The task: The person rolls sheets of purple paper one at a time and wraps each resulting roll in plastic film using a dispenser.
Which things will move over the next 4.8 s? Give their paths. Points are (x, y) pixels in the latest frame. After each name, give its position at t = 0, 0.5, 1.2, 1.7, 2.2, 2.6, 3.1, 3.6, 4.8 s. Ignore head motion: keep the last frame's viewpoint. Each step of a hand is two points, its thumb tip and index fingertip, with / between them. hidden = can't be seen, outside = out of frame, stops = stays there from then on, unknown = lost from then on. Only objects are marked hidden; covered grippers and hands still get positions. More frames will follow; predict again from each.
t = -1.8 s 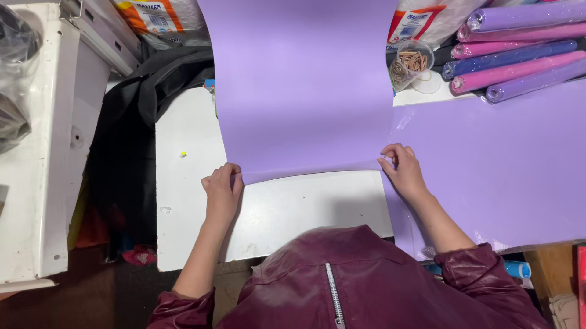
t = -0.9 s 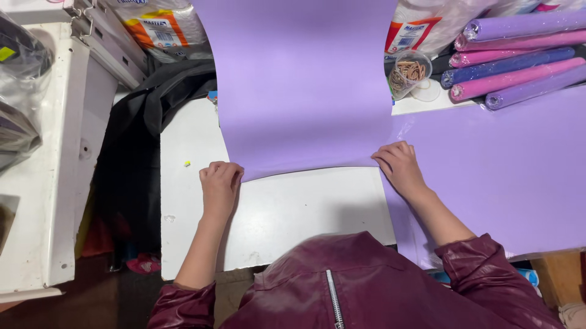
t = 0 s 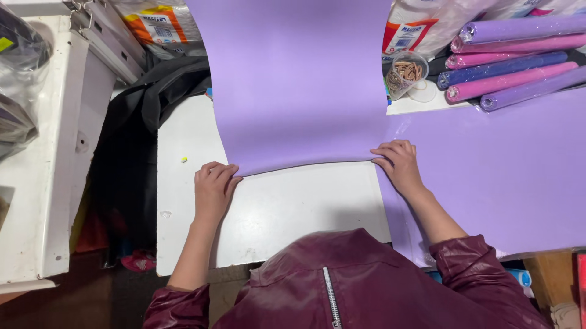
purple paper sheet: (297, 86) (297, 93) (298, 86) (297, 101) (298, 100) (295, 118) (294, 116) (293, 122) (293, 169)
left hand: (240, 176)/(236, 169) (234, 180)/(234, 178) (241, 172)/(246, 166) (254, 173)/(260, 160) (289, 175)/(291, 158) (290, 178)/(292, 169) (291, 169)/(292, 158) (296, 170)/(296, 154) (290, 185)/(292, 161)
right hand: (373, 159)/(373, 151) (373, 164)/(375, 160) (369, 149)/(367, 148) (364, 156)/(364, 153) (337, 163)/(336, 149) (336, 167)/(340, 161) (331, 157)/(329, 149) (324, 161)/(325, 149) (332, 184)/(329, 166)

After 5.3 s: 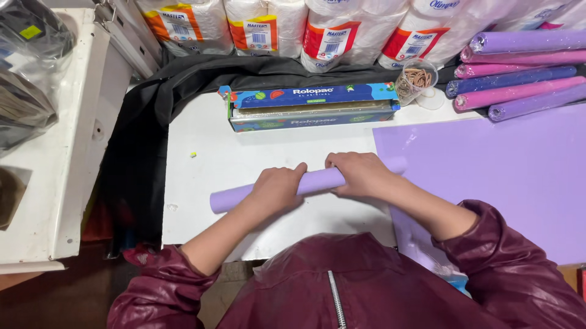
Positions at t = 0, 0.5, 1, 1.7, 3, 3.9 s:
purple paper sheet: (308, 183) (329, 185) (374, 175) (436, 139) (395, 109) (388, 111)
left hand: (299, 199)/(301, 177) (311, 207)/(313, 185) (310, 183)/(318, 163) (365, 110)/(366, 98) (301, 111)/(297, 112) (236, 119)/(234, 119)
right hand: (337, 191)/(330, 168) (343, 183)/(331, 164) (383, 189)/(374, 165) (415, 149)/(422, 146) (392, 125)/(395, 104) (397, 128)/(389, 117)

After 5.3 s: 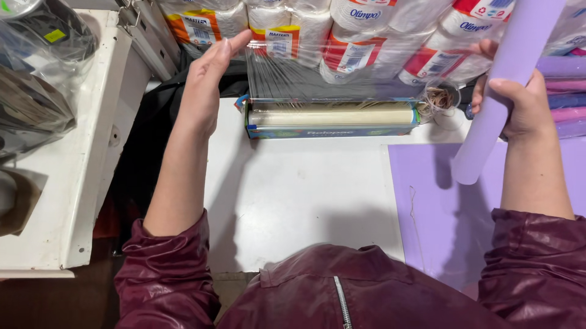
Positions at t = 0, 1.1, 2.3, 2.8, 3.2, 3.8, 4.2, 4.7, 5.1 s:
purple paper sheet: (506, 82) (509, 225) (366, 207) (365, 202) (365, 201) (366, 200) (365, 197) stops
piece of clear plastic film: (353, 69) (350, 192) (334, 192) (329, 181) (333, 178) (338, 180) (338, 176) stops
left hand: (226, 44)/(249, 32) (262, 253)/(272, 233) (272, 242)/(272, 231) (275, 218)/(268, 219) (270, 210)/(266, 209) (349, 205)/(345, 204) (347, 201)/(342, 200) (345, 199)/(341, 198) (344, 194)/(340, 192)
right hand: (492, 84)/(483, 43) (494, 258)/(466, 212) (349, 216)/(351, 198) (342, 241)/(350, 220) (349, 210)/(354, 208) (352, 207)/(357, 204) (394, 211)/(402, 210) (415, 196)/(417, 193) (430, 180)/(437, 176)

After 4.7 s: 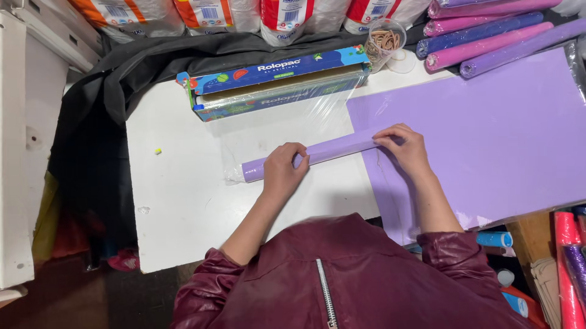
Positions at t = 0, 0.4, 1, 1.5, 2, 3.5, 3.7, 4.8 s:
purple paper sheet: (328, 152) (326, 147) (322, 145) (323, 141) (316, 134) (312, 121) stops
piece of clear plastic film: (298, 135) (297, 133) (296, 130) (293, 131) (295, 124) (297, 119) (296, 118) (301, 121)
left hand: (307, 157)/(303, 157) (304, 152)/(300, 151) (240, 147)/(234, 138) (206, 159)/(204, 146) (269, 155)/(270, 141) (263, 143)/(265, 137) (264, 141)/(265, 131) (267, 140)/(264, 123)
right hand: (374, 140)/(376, 136) (385, 120)/(390, 114) (321, 155)/(319, 135) (318, 153)/(318, 132) (323, 150)/(327, 124) (208, 104)/(206, 104) (235, 100)/(232, 100) (321, 130)/(322, 99)

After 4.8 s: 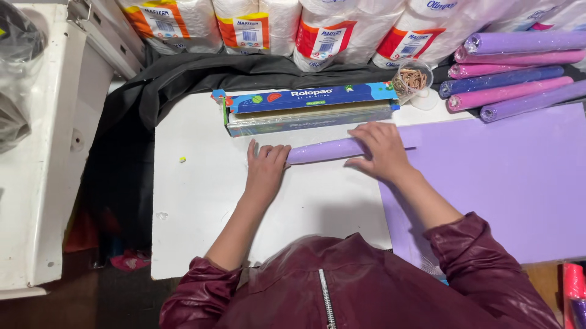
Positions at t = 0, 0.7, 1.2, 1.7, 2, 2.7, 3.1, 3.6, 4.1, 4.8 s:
purple paper sheet: (336, 149) (346, 139) (337, 158) (363, 163) (346, 171) (354, 169) (345, 170) (345, 168) (344, 166) (338, 165)
piece of clear plastic film: (325, 150) (330, 140) (323, 163) (354, 169) (330, 179) (334, 170) (329, 170) (328, 167) (327, 166) (322, 164)
left hand: (289, 163)/(289, 147) (294, 145)/(303, 127) (281, 208)/(290, 182) (308, 216)/(312, 200) (297, 221)/(306, 207) (269, 189)/(270, 162) (256, 174)/(250, 170) (261, 174)/(255, 172) (248, 165)/(246, 163) (245, 166)/(234, 163)
right hand: (344, 161)/(349, 131) (353, 159)/(352, 121) (366, 146)/(358, 133) (316, 180)/(305, 174) (346, 156)/(343, 158) (385, 178)/(379, 163) (377, 184)/(367, 165) (372, 182)/(372, 165) (368, 183)/(371, 167) (366, 173)/(372, 162)

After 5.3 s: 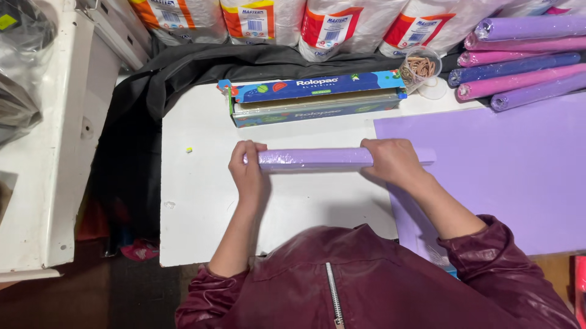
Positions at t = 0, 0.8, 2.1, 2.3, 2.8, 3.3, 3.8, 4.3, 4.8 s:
purple paper sheet: (341, 158) (325, 138) (325, 138) (325, 138) (324, 132) (331, 153) (327, 147) stops
piece of clear plastic film: (325, 158) (314, 140) (314, 140) (314, 140) (311, 134) (319, 154) (315, 148) stops
left hand: (249, 140)/(264, 151) (248, 146)/(239, 131) (233, 115)/(231, 113) (231, 113)/(228, 107) (249, 139)/(240, 130) (268, 159)/(245, 138) (243, 116)/(240, 108) (246, 105)/(241, 111) (234, 75)/(237, 79)
right hand: (363, 167)/(366, 152) (413, 125)/(418, 103) (248, 116)/(249, 111) (241, 119)/(235, 115) (397, 123)/(408, 107) (411, 150)/(424, 136) (398, 96)/(401, 90) (396, 92)/(402, 99) (412, 57)/(415, 61)

